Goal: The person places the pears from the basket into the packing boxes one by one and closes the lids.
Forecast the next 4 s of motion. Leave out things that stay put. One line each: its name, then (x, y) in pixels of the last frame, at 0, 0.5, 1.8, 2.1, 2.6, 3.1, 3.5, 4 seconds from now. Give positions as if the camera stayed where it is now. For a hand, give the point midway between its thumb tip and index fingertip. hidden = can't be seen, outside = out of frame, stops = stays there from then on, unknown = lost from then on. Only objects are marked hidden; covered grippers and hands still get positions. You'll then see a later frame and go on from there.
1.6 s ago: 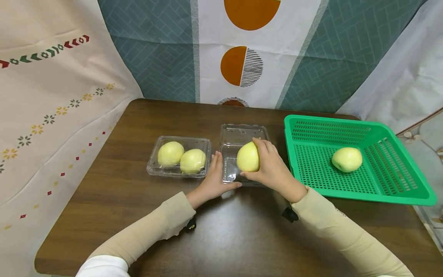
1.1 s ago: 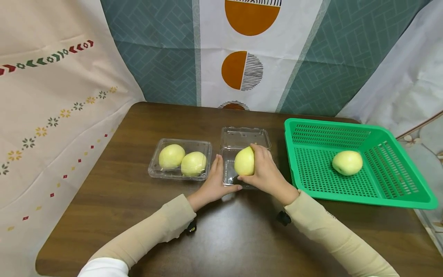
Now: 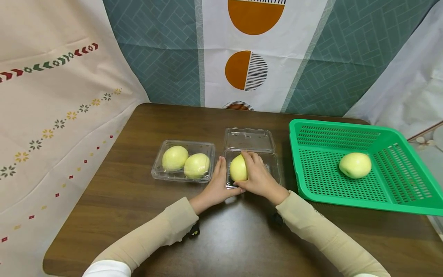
right hand: (236, 167) (235, 169) (232, 168) (235, 165) (239, 163) (247, 162) (257, 160) (274, 157)

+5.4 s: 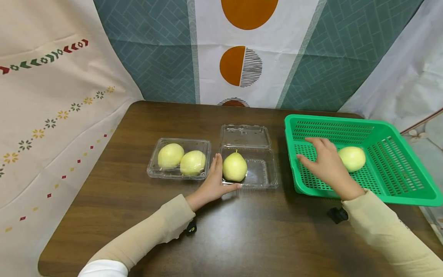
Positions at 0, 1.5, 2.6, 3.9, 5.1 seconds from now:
right hand: (301, 148) (329, 141) (344, 143) (349, 153) (348, 158)

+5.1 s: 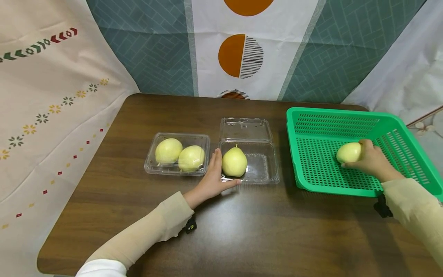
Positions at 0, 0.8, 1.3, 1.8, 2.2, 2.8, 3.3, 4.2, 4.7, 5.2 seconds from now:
yellow pear: (350, 153) (350, 155) (350, 155) (349, 155) (348, 152) (348, 149) (348, 146) (341, 143) (332, 145) (326, 145)
right hand: (351, 153) (351, 155) (351, 157) (351, 156) (349, 154) (350, 149) (348, 145) (340, 143) (331, 145) (325, 146)

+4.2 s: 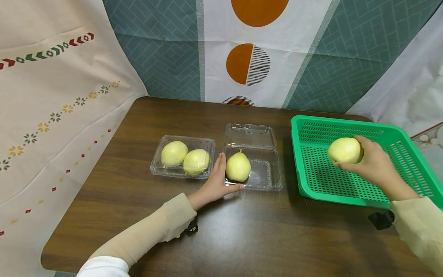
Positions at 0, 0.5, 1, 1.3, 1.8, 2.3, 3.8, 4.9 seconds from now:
yellow pear: (345, 152) (336, 153) (329, 153) (324, 153) (313, 151) (304, 149) (273, 161) (265, 165)
right hand: (344, 151) (335, 153) (329, 153) (323, 153) (313, 151) (303, 150) (272, 161) (263, 165)

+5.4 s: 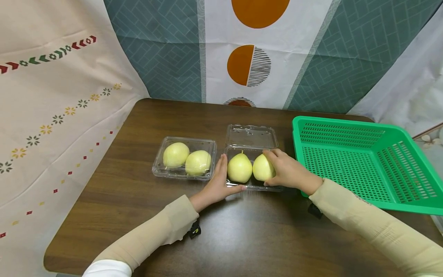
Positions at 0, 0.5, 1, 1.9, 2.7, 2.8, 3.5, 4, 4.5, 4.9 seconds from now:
right hand: (262, 168) (261, 170) (261, 170) (260, 170) (265, 143) (268, 139) (276, 132) (275, 133) (273, 132) (275, 128)

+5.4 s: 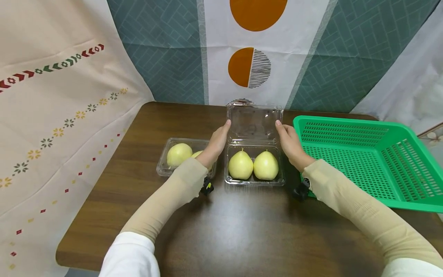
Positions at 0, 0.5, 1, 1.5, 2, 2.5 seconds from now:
clear plastic clamshell box: (254, 147) (255, 146) (256, 150) (256, 153) (255, 155) (255, 158)
left hand: (226, 123) (225, 120) (225, 125) (224, 127) (220, 127) (222, 136)
right hand: (278, 122) (284, 118) (287, 120) (287, 126) (287, 129) (287, 137)

